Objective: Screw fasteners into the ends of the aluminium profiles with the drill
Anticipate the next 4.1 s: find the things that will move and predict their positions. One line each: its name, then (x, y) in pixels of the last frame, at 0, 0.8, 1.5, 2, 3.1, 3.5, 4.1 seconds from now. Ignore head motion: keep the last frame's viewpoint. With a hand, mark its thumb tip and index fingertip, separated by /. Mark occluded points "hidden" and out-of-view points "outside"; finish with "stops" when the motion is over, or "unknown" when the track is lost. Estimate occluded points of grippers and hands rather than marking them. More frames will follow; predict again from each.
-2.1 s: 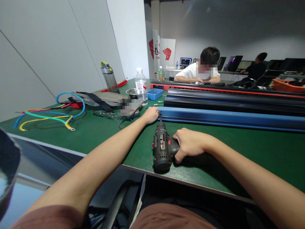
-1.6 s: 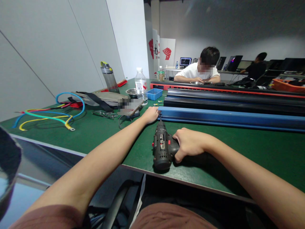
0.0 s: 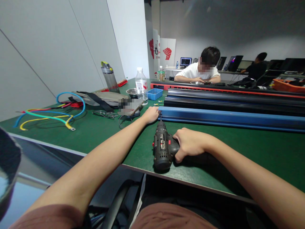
black cordless drill: (165, 148) (165, 148) (165, 148) (165, 147) (165, 148) (165, 147) (181, 150)
blue aluminium profile: (229, 118) (229, 118) (229, 118) (229, 118) (230, 119) (232, 119) (248, 119)
right hand: (177, 163)/(180, 152) (177, 163)/(180, 151) (177, 163)/(180, 152) (177, 163)/(180, 151) (177, 164)/(179, 153) (175, 166)/(177, 152) (194, 171)/(190, 147)

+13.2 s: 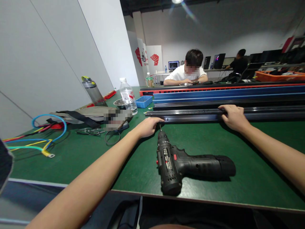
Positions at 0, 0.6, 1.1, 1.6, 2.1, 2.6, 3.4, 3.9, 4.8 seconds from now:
black aluminium profile: (214, 115) (213, 116) (218, 115) (220, 115) stops
left hand: (154, 127)/(165, 123) (158, 127)/(167, 120) (158, 123)/(158, 123) (154, 122)/(154, 123) (150, 123)/(153, 121) (144, 123)/(150, 121) (151, 123)/(154, 122) stops

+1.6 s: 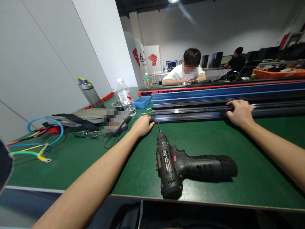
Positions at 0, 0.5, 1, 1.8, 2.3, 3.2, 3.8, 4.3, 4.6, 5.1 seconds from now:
left hand: (153, 123)/(153, 123) (149, 124)/(152, 122) (143, 123)/(149, 121) (150, 123)/(153, 123) (150, 123)/(153, 123) (151, 124)/(152, 124) (150, 123)/(151, 123) (149, 119)/(152, 119) (155, 122)/(158, 120) (160, 124)/(162, 120)

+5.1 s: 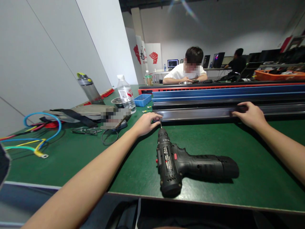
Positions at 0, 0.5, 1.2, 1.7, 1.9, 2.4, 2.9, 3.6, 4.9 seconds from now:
left hand: (161, 122)/(163, 119) (161, 122)/(162, 121) (161, 123)/(161, 122) (160, 122)/(162, 121) (160, 123)/(162, 120) (160, 123)/(161, 121) (156, 124)/(156, 121) (149, 121)/(149, 120) (143, 120)/(145, 119)
right hand: (232, 112)/(237, 107) (232, 112)/(237, 107) (232, 112)/(238, 107) (232, 112)/(238, 107) (232, 111)/(237, 106) (231, 112)/(238, 106) (240, 103)/(239, 104) unknown

